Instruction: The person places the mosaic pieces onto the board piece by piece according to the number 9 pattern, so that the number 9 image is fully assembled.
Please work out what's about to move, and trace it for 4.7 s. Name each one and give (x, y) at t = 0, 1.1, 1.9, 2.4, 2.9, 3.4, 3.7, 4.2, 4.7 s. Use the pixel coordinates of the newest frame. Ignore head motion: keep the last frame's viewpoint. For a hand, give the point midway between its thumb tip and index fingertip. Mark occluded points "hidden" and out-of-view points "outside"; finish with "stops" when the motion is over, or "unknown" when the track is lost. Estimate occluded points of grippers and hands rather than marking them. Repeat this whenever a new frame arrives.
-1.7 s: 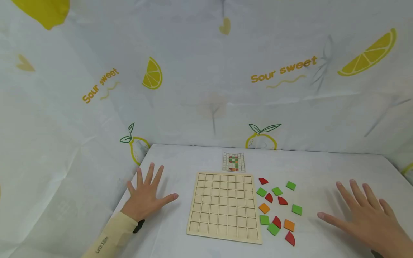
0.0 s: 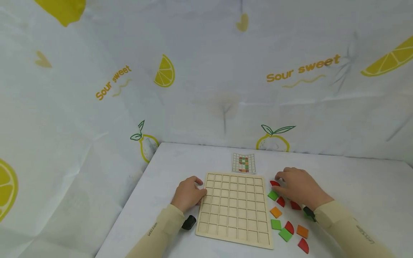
red quarter-circle mosaic piece: (274, 183) (274, 183) (271, 181) (271, 181) (272, 181) (270, 179) (262, 178) (238, 178) (226, 181)
right hand: (281, 188) (284, 190) (280, 186) (279, 184) (280, 185) (277, 183) (270, 181) (244, 182) (233, 184)

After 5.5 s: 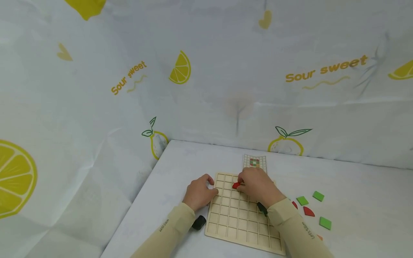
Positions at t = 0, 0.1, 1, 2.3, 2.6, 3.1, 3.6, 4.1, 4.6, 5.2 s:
right hand: (244, 189) (244, 189) (245, 190) (260, 187) (297, 191) (329, 199) stops

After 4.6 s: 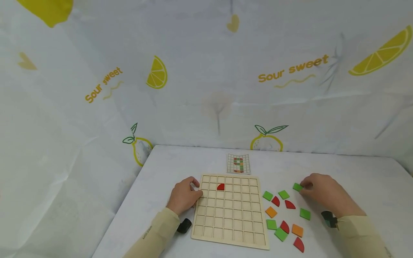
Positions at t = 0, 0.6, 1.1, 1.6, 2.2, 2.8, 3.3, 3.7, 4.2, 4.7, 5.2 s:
green square mosaic piece: (298, 187) (298, 187) (293, 186) (266, 182) (237, 181) (228, 186) stops
right hand: (308, 192) (308, 192) (303, 191) (274, 185) (245, 183) (236, 188) (237, 189) (237, 190) (236, 189) (257, 188) (296, 207)

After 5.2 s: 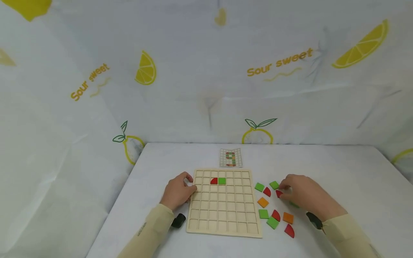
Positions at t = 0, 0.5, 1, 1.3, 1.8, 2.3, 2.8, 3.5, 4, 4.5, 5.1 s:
red quarter-circle mosaic piece: (279, 194) (280, 194) (279, 193) (280, 192) (270, 185) (244, 181) (231, 180) stops
right hand: (286, 196) (285, 198) (284, 196) (285, 196) (276, 189) (248, 185) (236, 184) (234, 184) (233, 184) (233, 184) (273, 183)

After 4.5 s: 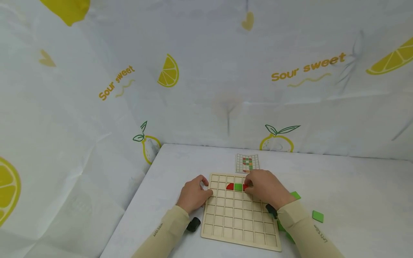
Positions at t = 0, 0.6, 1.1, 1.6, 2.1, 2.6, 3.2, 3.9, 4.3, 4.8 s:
green square mosaic piece: hidden hidden (295, 195) (295, 195) (296, 195) (295, 195) (275, 187) (238, 190) (230, 192) (230, 193)
right hand: (250, 191) (294, 193) (304, 201) (304, 200) (305, 200) (304, 199) (282, 191) (245, 193) (237, 195) (237, 195)

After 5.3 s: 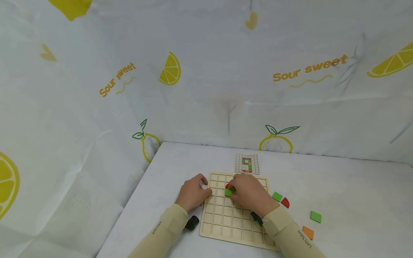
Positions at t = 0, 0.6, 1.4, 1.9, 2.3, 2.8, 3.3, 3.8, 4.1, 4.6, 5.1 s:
green square mosaic piece: (316, 216) (316, 216) (316, 216) (317, 216) (318, 216) (315, 214) (288, 199) (260, 192) (249, 192) stops
right hand: (236, 194) (236, 195) (259, 196) (310, 213) (322, 223) (323, 220) (298, 203) (267, 196) (256, 196) stops

